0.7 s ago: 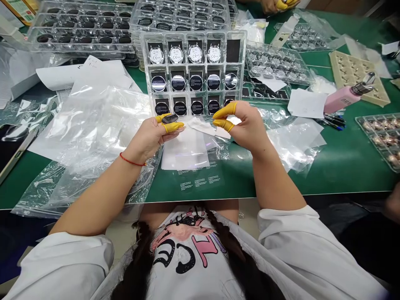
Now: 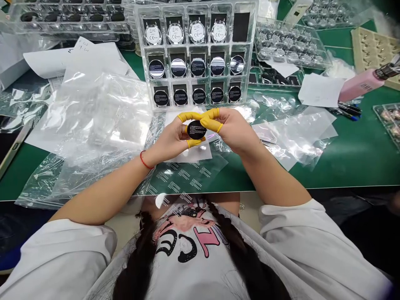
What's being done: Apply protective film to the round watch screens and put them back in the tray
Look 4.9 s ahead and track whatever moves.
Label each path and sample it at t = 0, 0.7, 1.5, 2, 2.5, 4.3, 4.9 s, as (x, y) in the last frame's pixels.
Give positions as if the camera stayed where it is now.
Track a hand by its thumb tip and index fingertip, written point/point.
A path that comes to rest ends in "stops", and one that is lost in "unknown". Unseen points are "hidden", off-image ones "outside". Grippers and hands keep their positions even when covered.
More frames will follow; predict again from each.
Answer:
round black watch screen: (196, 130) (196, 131) (195, 130) (194, 126) (190, 123) hidden (193, 131)
small pale pink scraper card: (265, 133) (265, 133) (265, 133) (241, 134) (228, 134) (194, 133) (193, 124)
left hand: (206, 144)/(200, 118) (205, 144)/(201, 120) (205, 143)/(200, 119) (202, 140)/(197, 118) (198, 137)/(193, 115) unknown
right hand: (197, 120)/(202, 126) (197, 121)/(202, 126) (196, 120)/(201, 124) (210, 112)/(210, 110) (224, 126)/(227, 114) (199, 134)/(197, 133) (202, 129)/(199, 127)

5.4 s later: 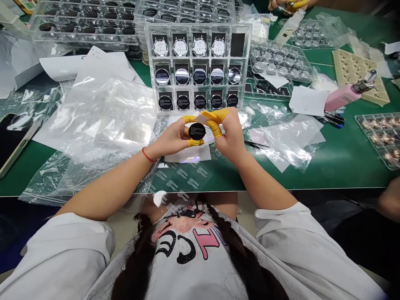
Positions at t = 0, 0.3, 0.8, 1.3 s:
small pale pink scraper card: (203, 118) (211, 117) (222, 115) hidden
right hand: (210, 124)/(204, 121) (206, 134)/(197, 135) (223, 118)/(224, 113) (198, 130)/(196, 130)

